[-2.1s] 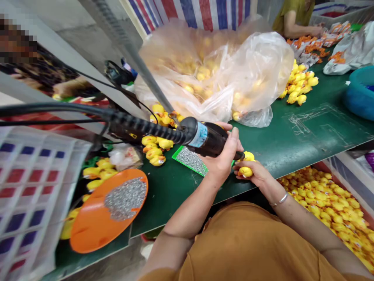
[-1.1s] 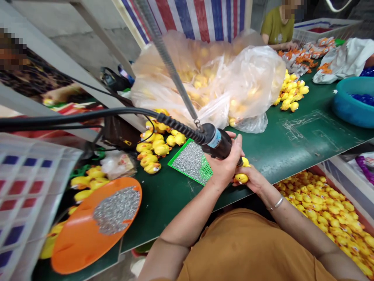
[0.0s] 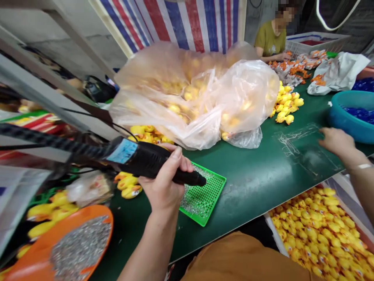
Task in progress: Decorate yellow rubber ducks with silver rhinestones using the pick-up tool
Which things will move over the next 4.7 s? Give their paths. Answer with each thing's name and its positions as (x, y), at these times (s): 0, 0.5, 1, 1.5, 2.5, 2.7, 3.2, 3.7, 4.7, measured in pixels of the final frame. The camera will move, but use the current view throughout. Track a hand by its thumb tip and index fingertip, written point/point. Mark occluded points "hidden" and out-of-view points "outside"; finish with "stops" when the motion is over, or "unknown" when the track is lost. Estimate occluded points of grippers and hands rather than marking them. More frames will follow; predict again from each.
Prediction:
black electric screwdriver: (149, 161) (154, 168) (160, 190) (162, 194) (177, 200) (185, 194) (184, 198) (157, 196) (146, 196)
yellow rubber duck: hidden (283, 121) (263, 163) (235, 207) (232, 202) (231, 203) (232, 204) (240, 191) (239, 181)
left hand: (184, 149)/(176, 148) (185, 156)/(179, 156) (187, 179)/(183, 178) (188, 181)/(182, 181) (213, 189)/(206, 180) (219, 185)/(211, 179) (218, 188)/(214, 186) (189, 182)/(182, 179) (185, 180)/(177, 177)

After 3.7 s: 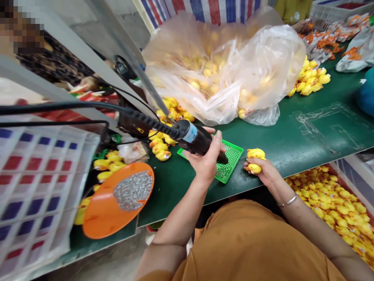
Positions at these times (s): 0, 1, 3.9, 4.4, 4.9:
black electric screwdriver: (198, 140) (193, 134) (213, 119) (217, 126) (216, 125)
yellow rubber duck: (255, 161) (254, 152) hidden hidden hidden
left hand: (222, 131)/(214, 132) (222, 124)/(214, 125) (232, 115)/(228, 115) (238, 121)/(232, 120) (238, 120)/(231, 119)
right hand: (245, 159)/(247, 155) (244, 150)/(248, 149) (293, 106)/(297, 104) (290, 101)/(289, 86) (284, 118)/(292, 115)

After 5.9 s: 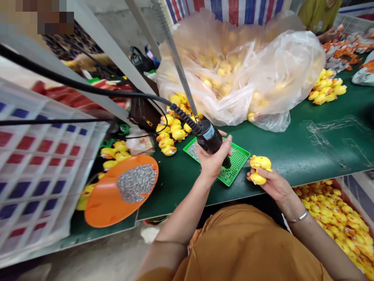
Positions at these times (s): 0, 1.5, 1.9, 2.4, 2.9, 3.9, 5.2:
black electric screwdriver: (211, 140) (235, 138) (245, 135) (234, 145) (207, 125) (202, 126) (244, 137)
yellow rubber duck: (259, 169) (259, 174) (259, 174) (257, 176) (259, 168) (260, 166) (261, 160)
left hand: (232, 136)/(226, 136) (268, 132)/(259, 132) (277, 130)/(265, 133) (272, 139)/(256, 143) (228, 117)/(219, 120) (220, 121)/(212, 123) (274, 133)/(262, 140)
right hand: (256, 169)/(253, 165) (249, 171)/(249, 171) (250, 171)/(247, 171) (246, 173)/(244, 171) (248, 166)/(251, 164) (250, 165)/(253, 161) (252, 158)/(255, 155)

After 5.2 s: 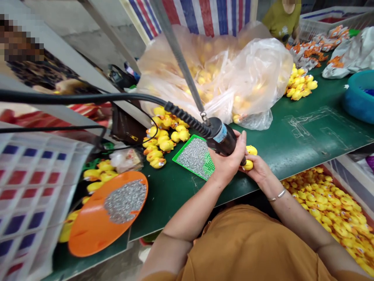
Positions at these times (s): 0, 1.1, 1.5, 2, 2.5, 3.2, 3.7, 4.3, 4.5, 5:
black electric screwdriver: (223, 138) (165, 130) (147, 139) (142, 143) (160, 137) (162, 125) (165, 121) (181, 133) (187, 141) (187, 148)
yellow rubber duck: hidden hidden hidden hidden hidden hidden hidden (224, 129) (234, 138) (238, 161)
green perforated tray: (198, 157) (198, 157) (198, 161) (195, 163) (205, 161) stops
large translucent plastic bag of ducks: (215, 78) (215, 78) (215, 78) (215, 78) (215, 78) (215, 78) (216, 69) (216, 77) stops
left hand: (248, 131)/(241, 139) (190, 123)/(185, 126) (173, 129)/(169, 132) (170, 132)/(163, 134) (185, 127)/(178, 130) (183, 118)/(179, 119) (187, 115)/(182, 116) (201, 128)/(196, 129) (207, 136)/(202, 137) (207, 142)/(202, 143)

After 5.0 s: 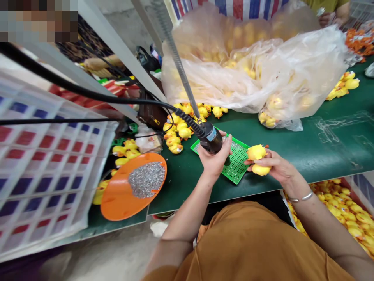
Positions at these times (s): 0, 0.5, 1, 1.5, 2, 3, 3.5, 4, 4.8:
black electric screwdriver: (211, 139) (211, 141) (211, 142) (211, 142) (214, 138) (230, 138) (236, 139) stops
yellow rubber duck: (258, 159) (255, 165) (260, 166) (256, 168) (257, 164) (266, 162) (264, 163) (266, 167) (265, 168)
left hand: (232, 135)/(226, 136) (232, 136)/(226, 137) (233, 136)/(225, 137) (234, 133)/(226, 134) (254, 121)/(238, 122) (268, 126)/(252, 124) (279, 129)/(263, 126) (280, 127)/(260, 126) (275, 130)/(259, 128)
right hand: (254, 163)/(250, 156) (250, 168)/(248, 160) (248, 167)/(248, 165) (247, 169)/(247, 167) (253, 164)/(250, 160) (255, 163)/(260, 156) (261, 163)/(261, 154) (262, 165)/(260, 160) (261, 166)/(260, 159)

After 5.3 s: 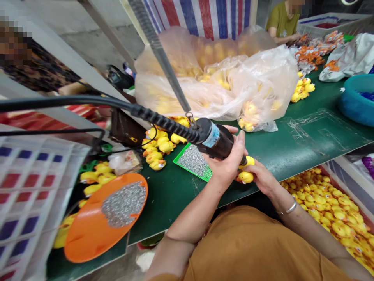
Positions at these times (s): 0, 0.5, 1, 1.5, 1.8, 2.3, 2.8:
black electric screwdriver: (217, 141) (213, 145) (184, 146) (191, 152) (191, 153) (196, 153) (201, 154)
yellow rubber duck: (246, 170) (246, 173) (252, 166) (252, 167) (249, 169) (249, 165) (250, 165)
left hand: (245, 130)/(237, 132) (244, 134)/(234, 141) (209, 136)/(202, 137) (210, 144)/(204, 146) (210, 145)/(204, 147) (227, 139)/(217, 140) (234, 141)/(223, 141)

